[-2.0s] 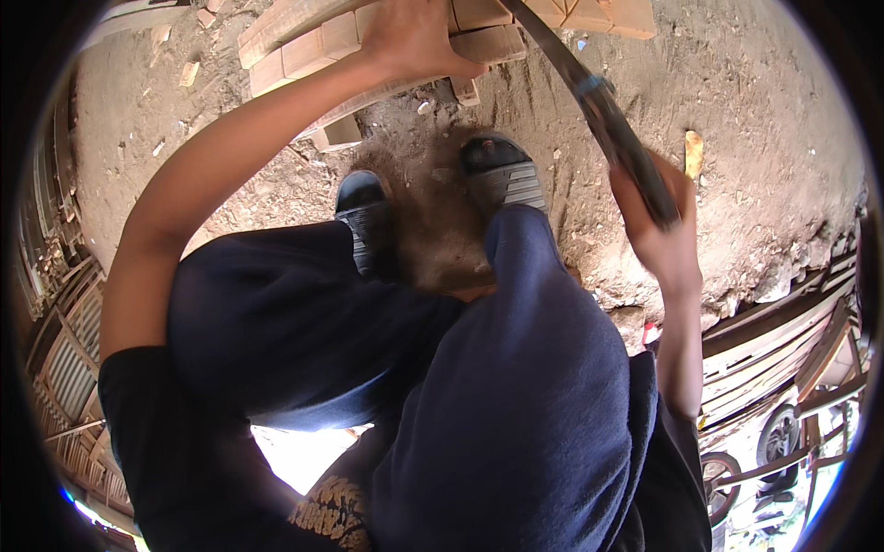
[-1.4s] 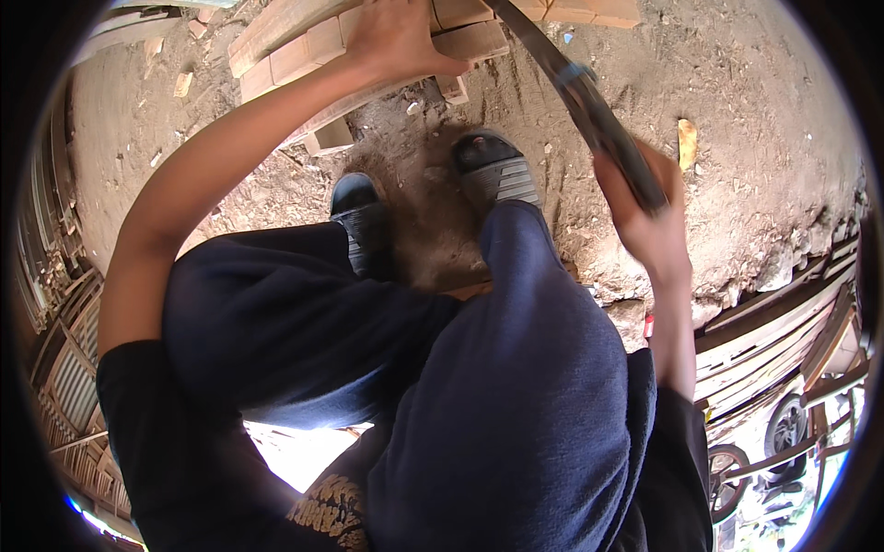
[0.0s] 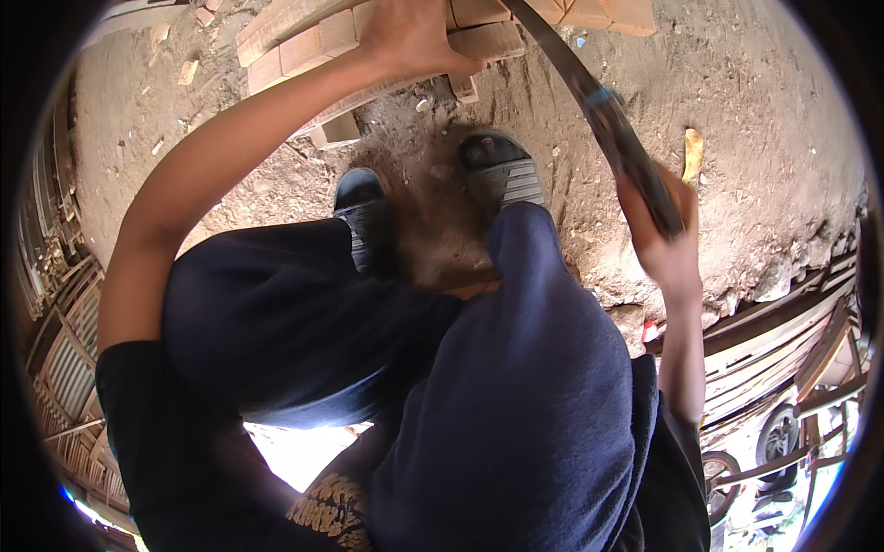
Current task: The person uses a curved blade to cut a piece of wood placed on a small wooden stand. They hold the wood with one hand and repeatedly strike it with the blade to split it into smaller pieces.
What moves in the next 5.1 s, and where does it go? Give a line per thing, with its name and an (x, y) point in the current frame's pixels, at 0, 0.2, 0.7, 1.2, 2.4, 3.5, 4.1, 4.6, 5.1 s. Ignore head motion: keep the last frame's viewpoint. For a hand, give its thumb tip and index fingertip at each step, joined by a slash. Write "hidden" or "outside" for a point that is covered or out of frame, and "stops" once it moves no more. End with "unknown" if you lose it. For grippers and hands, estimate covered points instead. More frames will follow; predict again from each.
hand saw with blue-tied handle: (591, 97) (584, 81) (578, 64) (610, 124) (615, 151) (624, 152) (582, 68) (583, 85) (610, 127)
right hand: (624, 182)/(621, 188) (615, 161)/(611, 171) (610, 145)/(607, 154) (638, 209)/(634, 205) (642, 237)/(637, 244) (646, 236)/(642, 242) (616, 143)/(610, 150) (617, 167)/(613, 176) (630, 210)/(625, 208)

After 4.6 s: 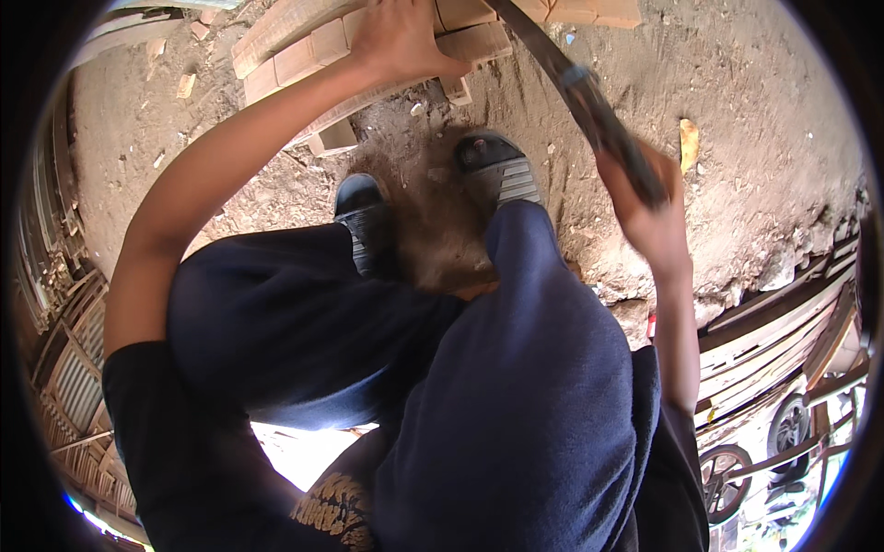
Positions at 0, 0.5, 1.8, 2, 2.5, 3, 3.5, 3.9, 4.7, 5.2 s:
hand saw with blue-tied handle: (569, 80) (598, 120) (580, 54) (563, 59) (509, 52) (511, 60) (510, 79) (504, 63) (503, 59) (506, 80)
wooden beam with saw cuts: (412, 21) (412, 21) (420, 11) (406, 19) (398, 31) (430, 13) (411, 26) stops
left hand: (456, 59)/outside (458, 58)/outside (401, 42)/(365, 6) (402, 52)/(355, 32) (406, 5)/(375, 17) outside outside outside/(409, 5) outside outside
right hand: (608, 158)/(604, 168) (623, 201)/(618, 199) (592, 160)/(588, 168) (571, 159)/(568, 165) (537, 154)/(540, 164) (539, 174)/(543, 175) (529, 172)/(537, 188) (519, 151)/(528, 165) (525, 149)/(531, 163) (527, 169)/(532, 181)

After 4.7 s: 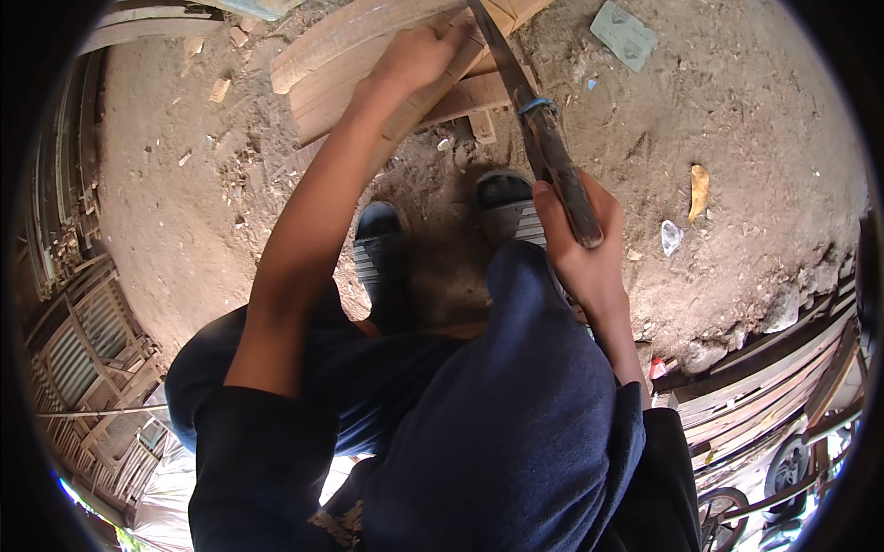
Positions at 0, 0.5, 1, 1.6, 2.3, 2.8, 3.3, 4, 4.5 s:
hand saw with blue-tied handle: (530, 105) (532, 125) (531, 116) (531, 109) (532, 100) (541, 136) (532, 110) (537, 127) (534, 92)
left hand: (468, 24)/(450, 31) (469, 17)/(451, 36) (474, 19)/(451, 43) (478, 20)/(456, 36) (479, 20)/(457, 37) (478, 13)/(451, 23) (483, 16)/(464, 15) (477, 12)/(455, 35) (450, 13)/(441, 39)
right hand: (545, 192)/(549, 205) (545, 210)/(549, 222) (543, 197)/(541, 201) (542, 194)/(543, 201) (546, 184)/(550, 195) (557, 224)/(557, 232) (548, 198)/(549, 202) (550, 211)/(548, 213) (549, 176)/(551, 187)

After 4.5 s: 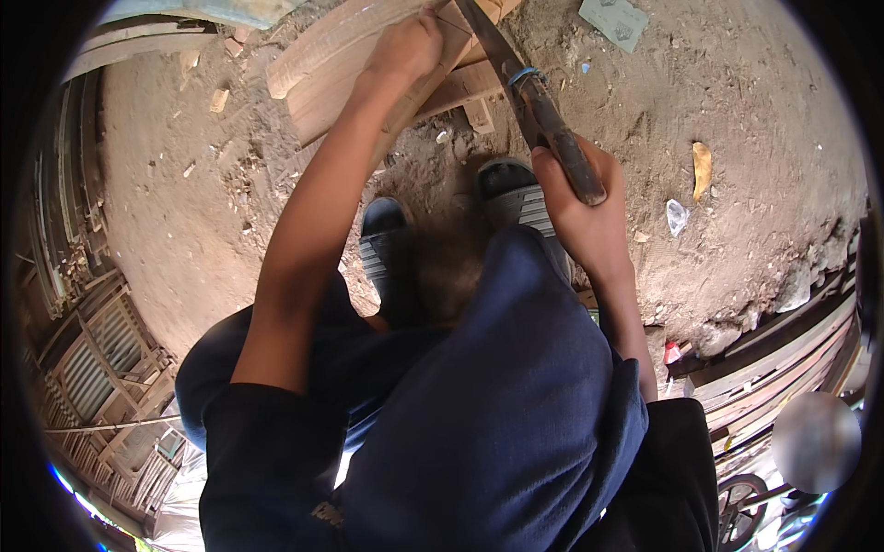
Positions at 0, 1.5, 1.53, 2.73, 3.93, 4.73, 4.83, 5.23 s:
hand saw with blue-tied handle: (519, 77) (502, 63) (502, 60) (509, 85) (523, 116) (521, 94) (502, 55) (500, 57)
wooden beam with saw cuts: (438, 58) (442, 48) (442, 47) (442, 43) stops
right hand: (542, 159)/(545, 170) (533, 156)/(532, 166) (534, 163)/(533, 173) (545, 181)/(544, 192) (545, 191)/(545, 201) (548, 196)/(546, 198) (537, 158)/(537, 167) (533, 155)/(529, 155)

